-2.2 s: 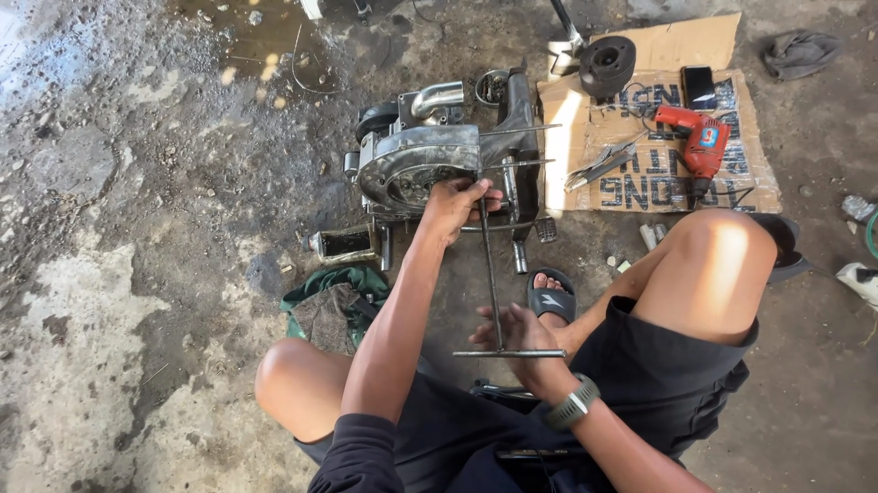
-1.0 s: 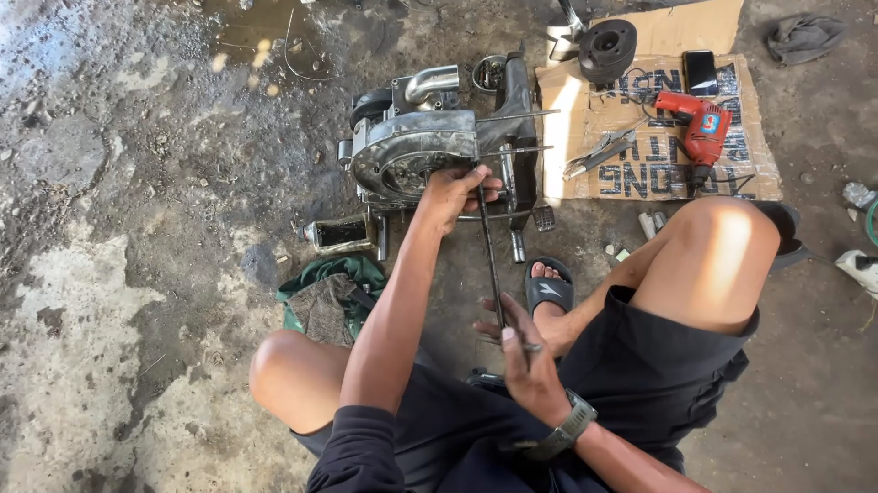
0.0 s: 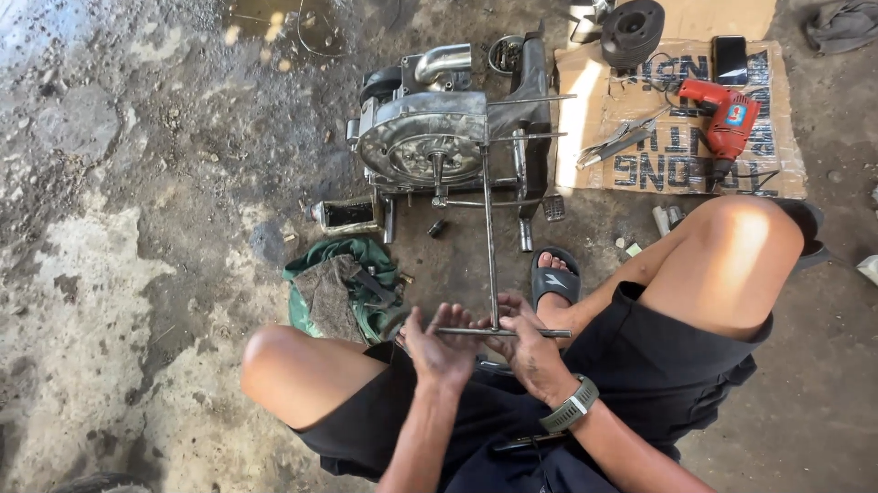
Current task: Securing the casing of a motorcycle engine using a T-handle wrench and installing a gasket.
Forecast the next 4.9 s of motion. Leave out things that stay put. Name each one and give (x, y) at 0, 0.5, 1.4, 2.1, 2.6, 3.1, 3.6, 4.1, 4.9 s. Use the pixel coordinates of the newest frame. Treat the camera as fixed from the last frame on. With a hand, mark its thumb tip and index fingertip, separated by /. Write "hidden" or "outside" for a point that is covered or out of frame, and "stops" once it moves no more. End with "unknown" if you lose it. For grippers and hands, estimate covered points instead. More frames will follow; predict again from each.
metal T-handle socket wrench: (491, 253) (494, 249) (489, 251) (484, 255) (486, 245) (494, 249) (490, 245) (485, 241) (486, 235)
left hand: (412, 303)/(444, 301) (426, 300)/(443, 327) (447, 313)/(452, 333) (458, 308)/(455, 342) (487, 313)/(488, 351) (473, 323)/(469, 357) (452, 307)/(448, 337) (454, 303)/(444, 333) (485, 310)/(482, 352)
right hand: (502, 318)/(495, 296) (489, 323)/(514, 318) (486, 312)/(512, 336) (482, 310)/(490, 343) (484, 305)/(493, 336) (490, 317)/(506, 340) (487, 309)/(509, 332) (480, 306)/(504, 330) (489, 306)/(487, 324)

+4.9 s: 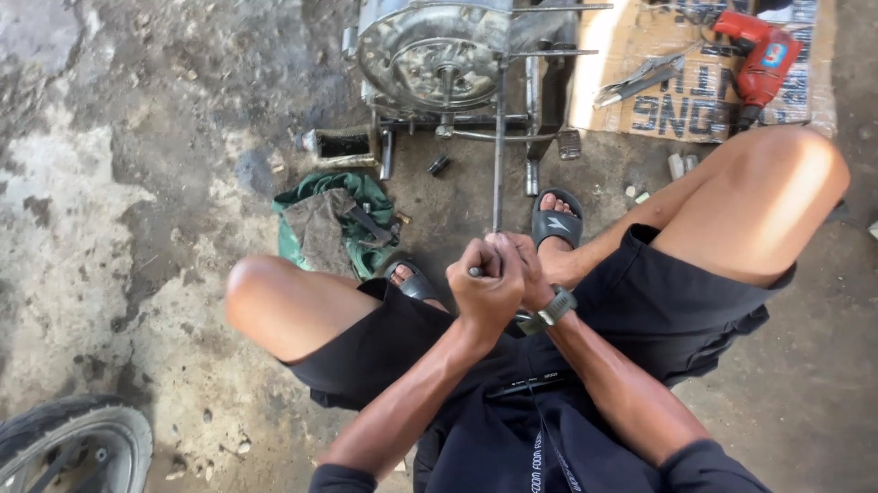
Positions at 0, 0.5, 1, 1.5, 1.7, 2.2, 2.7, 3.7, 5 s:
metal T-handle socket wrench: (498, 164) (499, 173) (497, 167) (499, 166) (498, 163) (495, 163) (493, 167) (604, 132) (571, 136)
left hand: (494, 242)/(489, 286) (473, 248)/(465, 286) (452, 235)/(443, 267) (460, 235)/(448, 266) (464, 234)/(455, 269) (458, 237)/(475, 279) (492, 238)/(488, 285) (364, 101)/(375, 69) (416, 10)/outside
right hand: (493, 246)/(490, 265) (488, 249)/(503, 276) (486, 239)/(507, 268) (485, 239)/(510, 267) (486, 237)/(504, 266) (487, 235)/(497, 266) (492, 243)/(496, 276) (523, 226)/(516, 256) (510, 219)/(505, 253)

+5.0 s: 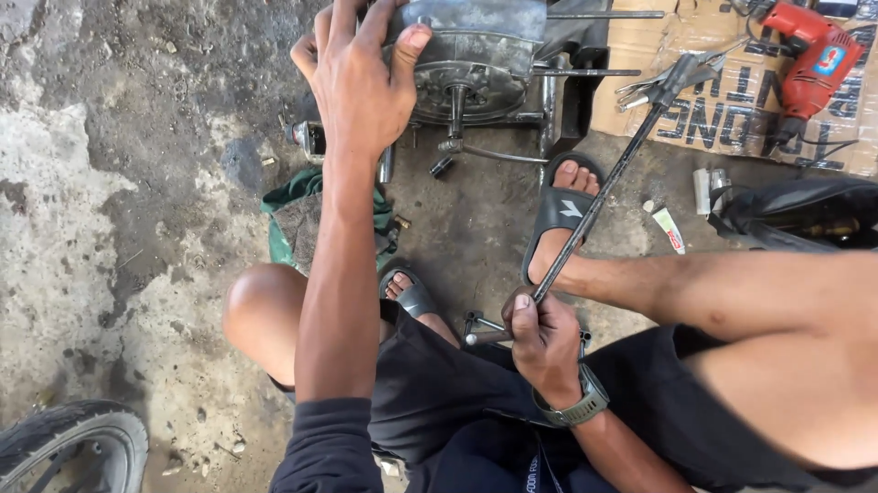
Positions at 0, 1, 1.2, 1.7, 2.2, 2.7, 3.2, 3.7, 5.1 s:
metal T-handle socket wrench: (601, 199) (579, 200) (575, 198) (569, 212) (574, 197) (568, 200) (566, 218) (589, 228) (578, 233)
left hand: (420, 38)/outside (424, 34)/(402, 22) (423, 32)/(401, 17) (423, 35)/(399, 30) (423, 37)/(403, 25) (423, 34)/outside (423, 31)/(398, 6) (420, 34)/outside (402, 37)/outside
right hand: (521, 294)/(513, 324) (503, 301)/(498, 323) (505, 301)/(502, 325) (502, 317)/(499, 338) (505, 305)/(504, 329) (502, 313)/(496, 332) (498, 328)/(495, 352) (511, 329)/(499, 351) (511, 340)/(501, 360)

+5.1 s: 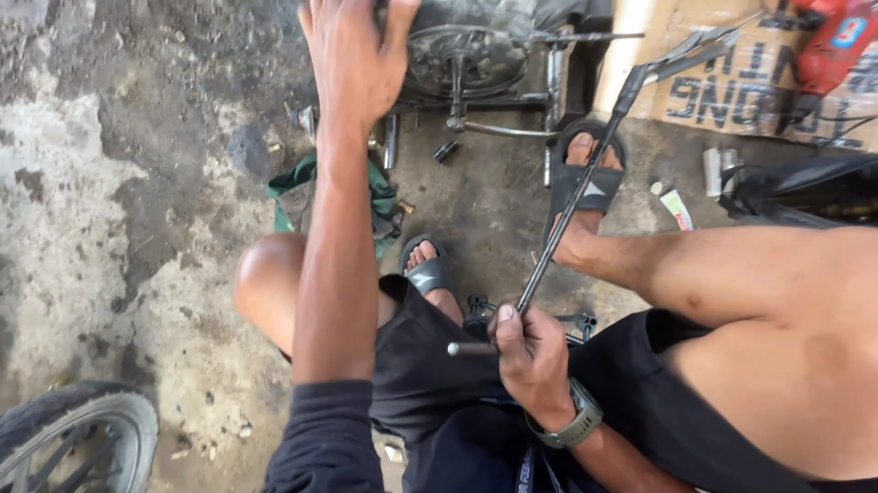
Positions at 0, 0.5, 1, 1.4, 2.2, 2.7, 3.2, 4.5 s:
metal T-handle socket wrench: (573, 200) (620, 204) (603, 196) (601, 207) (594, 188) (596, 200) (592, 195) (570, 206)
silver motorcycle engine: (450, 44) (448, 39) (447, 44) (449, 41) (453, 39) (451, 63) (458, 48) (459, 41)
left hand: outside (397, 114)/(400, 116) (396, 108)/(401, 118) (393, 105)/(399, 112) (399, 115)/(402, 121) (398, 120)/(402, 129) (405, 118)/(404, 121) (403, 112)/(406, 116)
right hand: (505, 308)/(496, 331) (537, 301)/(521, 324) (528, 291)/(516, 315) (522, 309)/(510, 331) (509, 296)/(498, 319) (516, 293)/(505, 317) (520, 296)/(512, 319) (500, 312)/(495, 338)

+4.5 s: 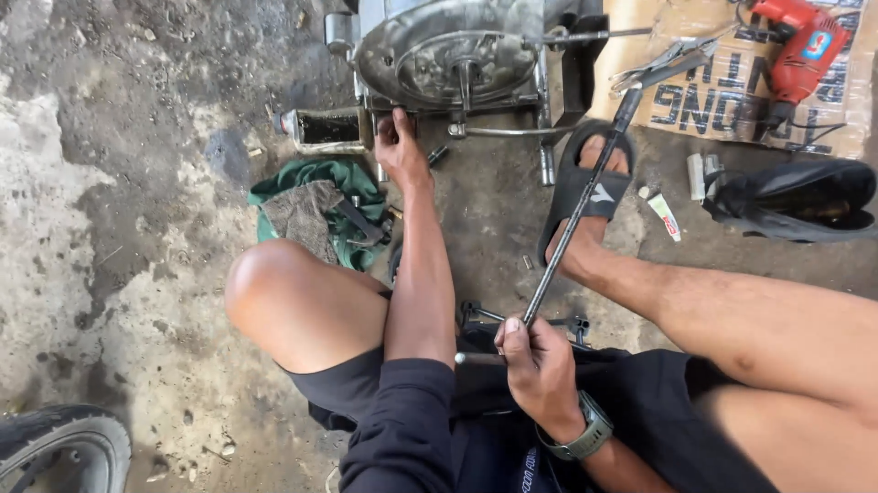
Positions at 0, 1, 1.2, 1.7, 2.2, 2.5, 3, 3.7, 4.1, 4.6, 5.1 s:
metal T-handle socket wrench: (576, 216) (593, 230) (588, 202) (601, 221) (504, 249) (504, 225) (543, 255) stops
silver motorcycle engine: (453, 48) (449, 56) (449, 64) (455, 65) (461, 59) (455, 43) (442, 14) (473, 20) (478, 21) (482, 16) (482, 4)
left hand: (395, 119)/(397, 123) (392, 121)/(394, 124) (399, 129)/(401, 132) (405, 131)/(407, 138) (411, 133)/(411, 138) (404, 132)/(405, 138) outside outside outside outside outside
right hand: (509, 326)/(502, 353) (518, 327)/(509, 349) (522, 314)/(512, 337) (539, 297)/(523, 324) (496, 286)/(513, 302) (499, 273)/(510, 278) (621, 39)/(616, 40) (478, 87)/(465, 116) (487, 78)/(468, 120) (490, 85)/(478, 113) (500, 67)/(468, 117)

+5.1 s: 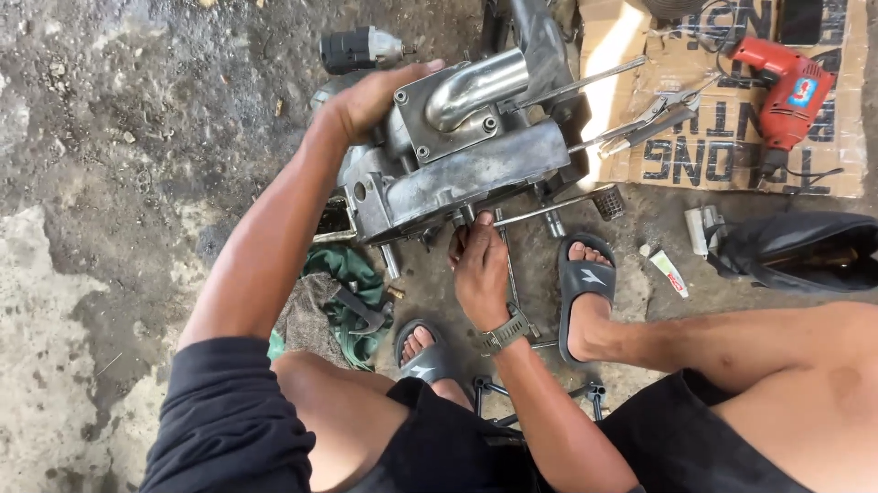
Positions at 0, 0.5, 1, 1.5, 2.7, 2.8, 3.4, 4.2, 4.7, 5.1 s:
left hand: (441, 58)/(446, 108) (453, 60)/(447, 96) (445, 58)/(450, 89) (414, 53)/(431, 88) (413, 65)/(433, 78) (408, 67)/(434, 59) (416, 71)/(434, 84) (416, 74)/(436, 81) (419, 77)/(440, 76) (424, 67)/(440, 71)
right hand: (487, 212)/(459, 259) (487, 223)/(466, 264) (496, 225)/(466, 259) (487, 231)/(465, 253) (483, 235)/(467, 259) (481, 237)/(464, 259) (485, 238)/(468, 264) (465, 244)/(468, 258) stops

